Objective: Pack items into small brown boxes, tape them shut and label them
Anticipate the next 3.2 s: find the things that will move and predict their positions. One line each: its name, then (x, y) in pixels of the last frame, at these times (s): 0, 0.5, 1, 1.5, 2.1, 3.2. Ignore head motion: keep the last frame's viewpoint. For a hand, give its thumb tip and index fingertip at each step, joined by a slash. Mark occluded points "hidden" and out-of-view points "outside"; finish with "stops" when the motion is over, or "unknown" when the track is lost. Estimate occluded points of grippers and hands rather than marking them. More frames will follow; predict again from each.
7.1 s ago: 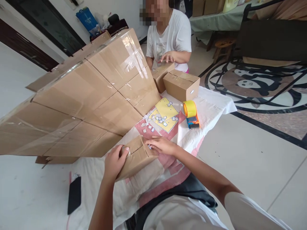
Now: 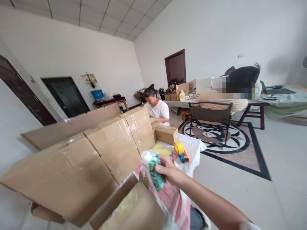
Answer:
small brown cardboard box: hidden (130, 225) outside outside outside outside
green and white drink carton: (154, 170) (124, 226) (146, 220) outside outside (147, 223)
right hand: (153, 165)/(147, 160) outside/(124, 222) outside/(138, 219) (147, 227)/(143, 225) outside/(129, 227) unknown

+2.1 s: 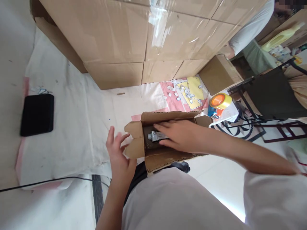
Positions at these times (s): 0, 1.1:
small brown cardboard box: (166, 142) (170, 149)
green and white drink carton: (158, 136) (170, 136)
left hand: (134, 148)/(124, 131) (139, 179)/(143, 137)

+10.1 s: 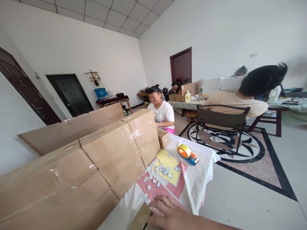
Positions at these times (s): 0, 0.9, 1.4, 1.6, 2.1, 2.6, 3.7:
small brown cardboard box: (141, 219) outside outside outside outside outside outside
right hand: outside/(147, 221) outside outside outside outside outside outside

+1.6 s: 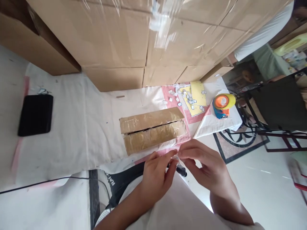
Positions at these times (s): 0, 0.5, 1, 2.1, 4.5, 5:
strip of clear tape: (176, 157) (159, 162) (161, 171) (141, 130) hidden hidden
small blue-edged white label: hidden hidden hidden hidden (202, 101) (210, 97)
left hand: (174, 163)/(178, 153) (156, 167)/(162, 158) (155, 167)/(142, 150) (151, 148)/(149, 132) unknown
right hand: (184, 159)/(177, 159) (164, 167)/(158, 168) (171, 168)/(166, 184) (151, 122)/(156, 123) (203, 104)/(202, 99) (212, 101)/(209, 101)

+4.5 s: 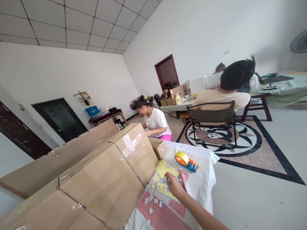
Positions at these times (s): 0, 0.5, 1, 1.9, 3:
small blue-edged white label: (166, 180) (163, 175) (157, 198) (164, 199) (148, 175)
right hand: (169, 181)/(164, 178) (166, 178)/(166, 178) (160, 192)/(160, 193) (168, 204)/(164, 195) (168, 181)/(167, 178)

